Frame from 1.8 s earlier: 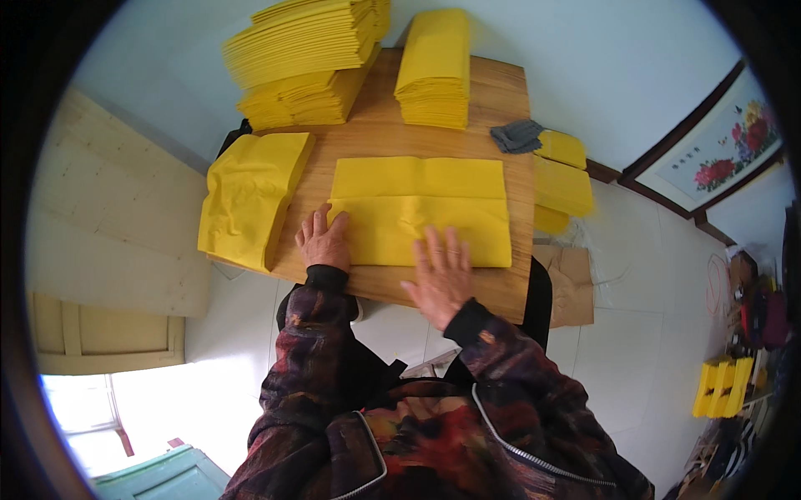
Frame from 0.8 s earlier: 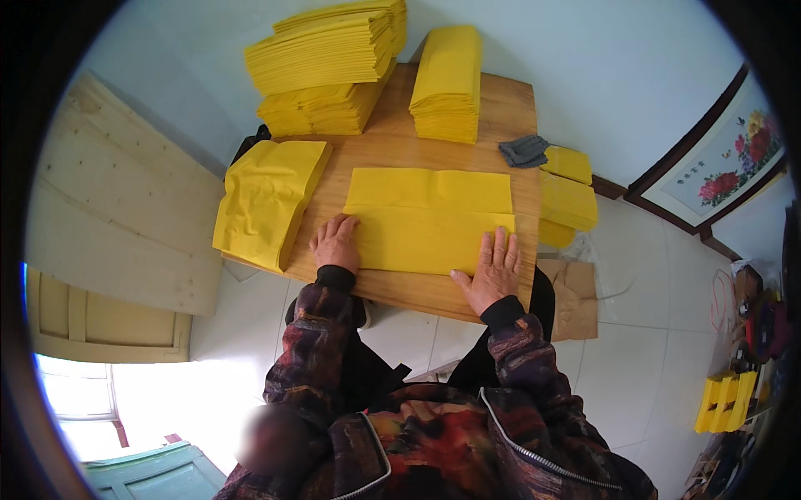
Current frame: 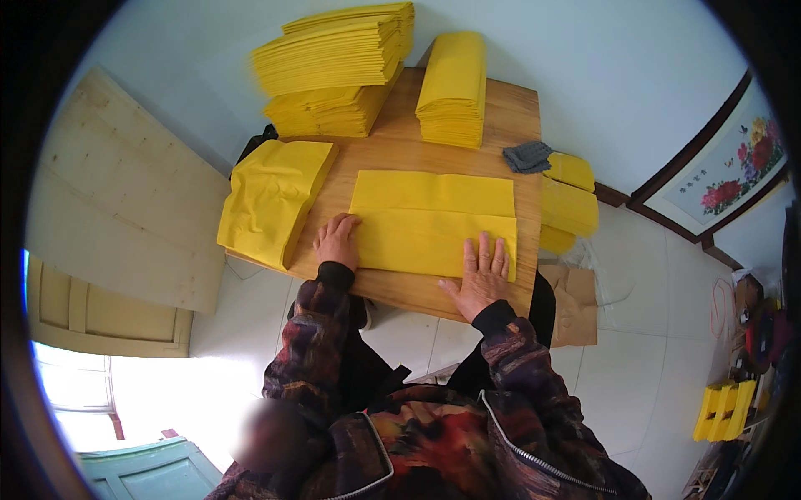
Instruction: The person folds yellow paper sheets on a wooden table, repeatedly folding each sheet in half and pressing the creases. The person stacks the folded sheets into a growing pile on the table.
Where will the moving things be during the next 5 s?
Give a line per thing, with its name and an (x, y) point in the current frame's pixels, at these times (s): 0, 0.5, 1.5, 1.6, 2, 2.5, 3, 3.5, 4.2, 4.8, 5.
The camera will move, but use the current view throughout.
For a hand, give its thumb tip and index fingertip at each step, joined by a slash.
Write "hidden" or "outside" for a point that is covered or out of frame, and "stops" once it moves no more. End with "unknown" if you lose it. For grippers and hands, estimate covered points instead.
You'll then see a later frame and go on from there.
bundle of yellow paper sheets: (433, 224) (430, 224) (433, 222) (434, 221) (437, 236) (400, 246) (400, 255) (435, 247) (435, 246) (432, 248) (439, 248)
left hand: (349, 237)/(354, 220) (407, 267)/(402, 230) (373, 258)/(366, 225) (374, 257)/(366, 225) (403, 296)/(384, 268) (445, 326)/(438, 300) (365, 280)/(369, 254) (416, 281)/(414, 262) (425, 264)/(430, 231) (328, 241)/(334, 228) (373, 246)/(379, 222)
right hand: (443, 282)/(469, 241) (448, 282)/(472, 241) (487, 296)/(517, 258) (491, 293)/(521, 258) (450, 306)/(461, 281) (448, 241)/(445, 219) (470, 279)/(465, 250) (531, 246)/(538, 223) (478, 267)/(481, 234) (522, 262)/(527, 235) (517, 266)/(519, 237)

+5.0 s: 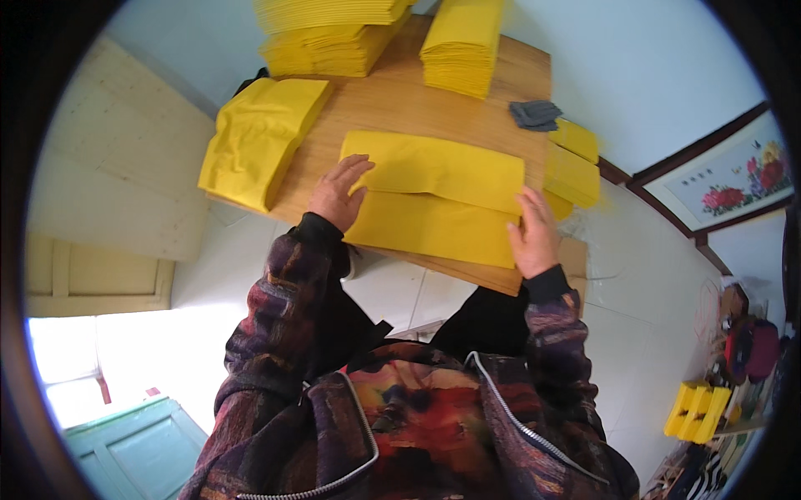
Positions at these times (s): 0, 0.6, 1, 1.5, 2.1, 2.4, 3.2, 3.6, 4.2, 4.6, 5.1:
left hand: (362, 189)/(371, 164) (436, 200)/(438, 164) (435, 201)/(441, 166) (436, 202)/(441, 167) (435, 203)/(440, 169) (437, 204)/(442, 169) (381, 190)/(377, 155) (475, 190)/(475, 159) (371, 165)/(356, 137) (365, 246)/(361, 200) (379, 250)/(377, 206)
right hand: (514, 224)/(519, 194) (500, 207)/(496, 175) (510, 199)/(499, 175) (510, 197)/(500, 173) (485, 197)/(497, 172) (460, 182)/(479, 155) (478, 188)/(510, 158) (480, 189)/(513, 159) (482, 192)/(515, 160) (478, 250)/(495, 211) (472, 238)/(480, 210)

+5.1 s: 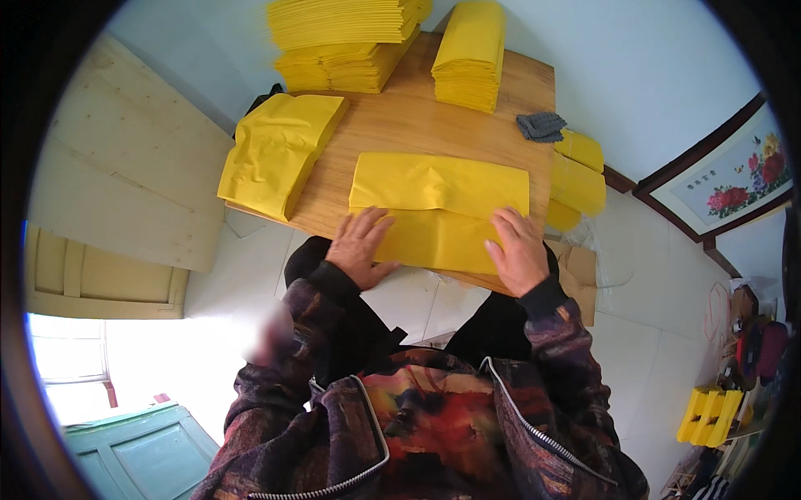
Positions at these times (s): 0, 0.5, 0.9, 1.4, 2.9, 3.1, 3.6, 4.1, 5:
bundle of yellow paper sheets: (438, 210) (439, 213) (441, 220) (442, 230) (442, 236) (441, 234) (444, 216) stops
left hand: (396, 259)/(393, 216) (405, 244)/(402, 197) (369, 274)/(381, 220) (362, 261)/(373, 240) (348, 267)/(368, 243) (353, 263)/(367, 243) (353, 222)/(354, 222) (354, 211)/(354, 215) (360, 205)/(347, 217)
right hand: (484, 246)/(491, 219) (452, 237)/(453, 202) (489, 277)/(499, 223) (508, 297)/(501, 239) (523, 275)/(519, 263) (524, 272)/(523, 264) (529, 247)/(525, 236) (530, 231)/(531, 234) (527, 231)/(534, 239)

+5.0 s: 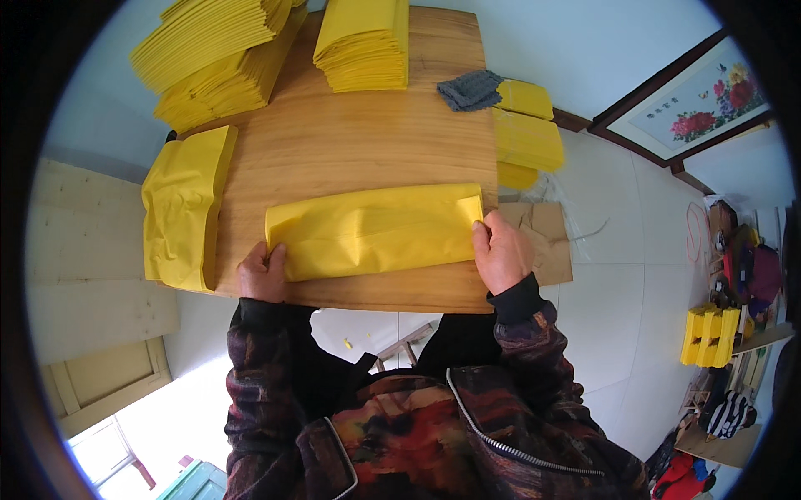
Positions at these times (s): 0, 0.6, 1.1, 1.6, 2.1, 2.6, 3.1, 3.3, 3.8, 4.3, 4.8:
bundle of yellow paper sheets: (374, 231) (374, 234) (375, 232) (375, 230) (383, 255) (386, 250) (385, 249) (386, 248) (385, 247) stops
left hand: (281, 246)/(272, 263) (279, 244)/(271, 258) (278, 244)/(266, 260) (276, 245)/(263, 255) (260, 268)/(257, 256) (257, 266)/(256, 252) (254, 264)/(254, 251) (253, 265)/(253, 251) (253, 268)/(252, 253) (250, 268)/(251, 254) (244, 264)/(243, 250)
right hand: (477, 225)/(488, 232) (477, 231)/(488, 239) (477, 233)/(487, 242) (472, 237)/(483, 241) (478, 298)/(488, 292) (474, 295)/(489, 258) (472, 282)/(484, 250) (467, 285)/(481, 246) (464, 296)/(486, 225) (463, 288)/(476, 254) (468, 289)/(478, 282)

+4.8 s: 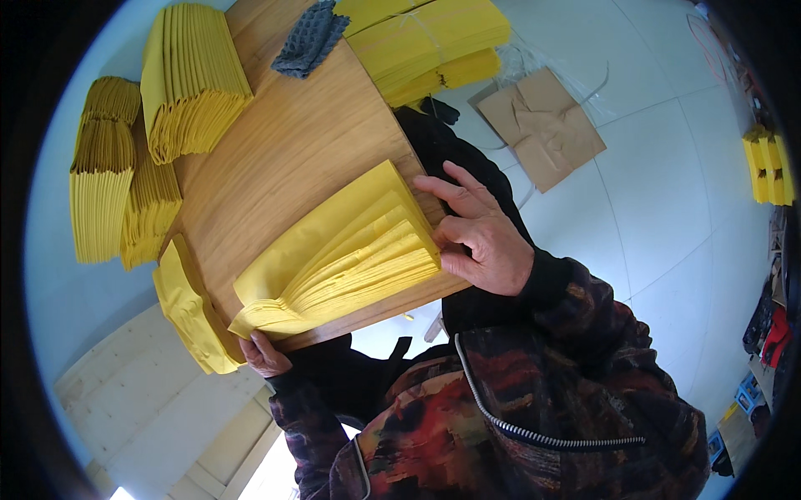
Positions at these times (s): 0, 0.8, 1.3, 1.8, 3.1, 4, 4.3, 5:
bundle of yellow paper sheets: (337, 259) (332, 255) (332, 256) (330, 258) (321, 248) (322, 257) stops
left hand: (250, 332)/(247, 318) (259, 312)/(264, 323) (263, 313)/(263, 320) (265, 312)/(255, 309) (424, 279)/(391, 233) (308, 293)/(260, 263) (305, 299)/(265, 264) (297, 300)/(271, 275)
right hand: (439, 261)/(446, 248) (440, 241)/(451, 239) (442, 239)/(454, 238) (435, 238)/(398, 227) (432, 211)/(410, 201) (439, 210)/(413, 197) stops

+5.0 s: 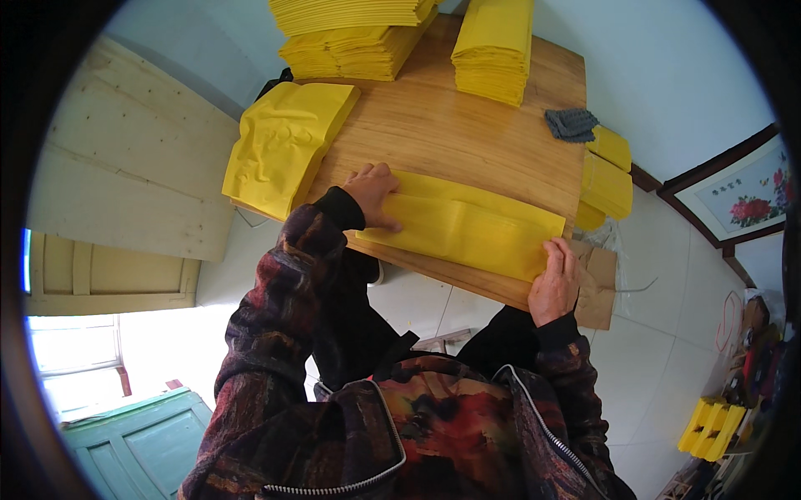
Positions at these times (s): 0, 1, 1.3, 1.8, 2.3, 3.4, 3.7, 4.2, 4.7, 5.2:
left hand: (394, 229)/(392, 194) (389, 211)/(394, 194) (389, 210)/(395, 196) (394, 210)/(399, 194) (392, 212)/(399, 193) (390, 211)/(397, 197) (388, 211)/(396, 197) (379, 198)/(385, 177) (501, 251)/(487, 197) (484, 239)/(468, 192)
right hand: (549, 270)/(547, 245) (548, 278)/(555, 247) (549, 276)/(558, 249) (432, 268)/(426, 244) (459, 239)/(456, 219) (453, 240)/(461, 209) unknown

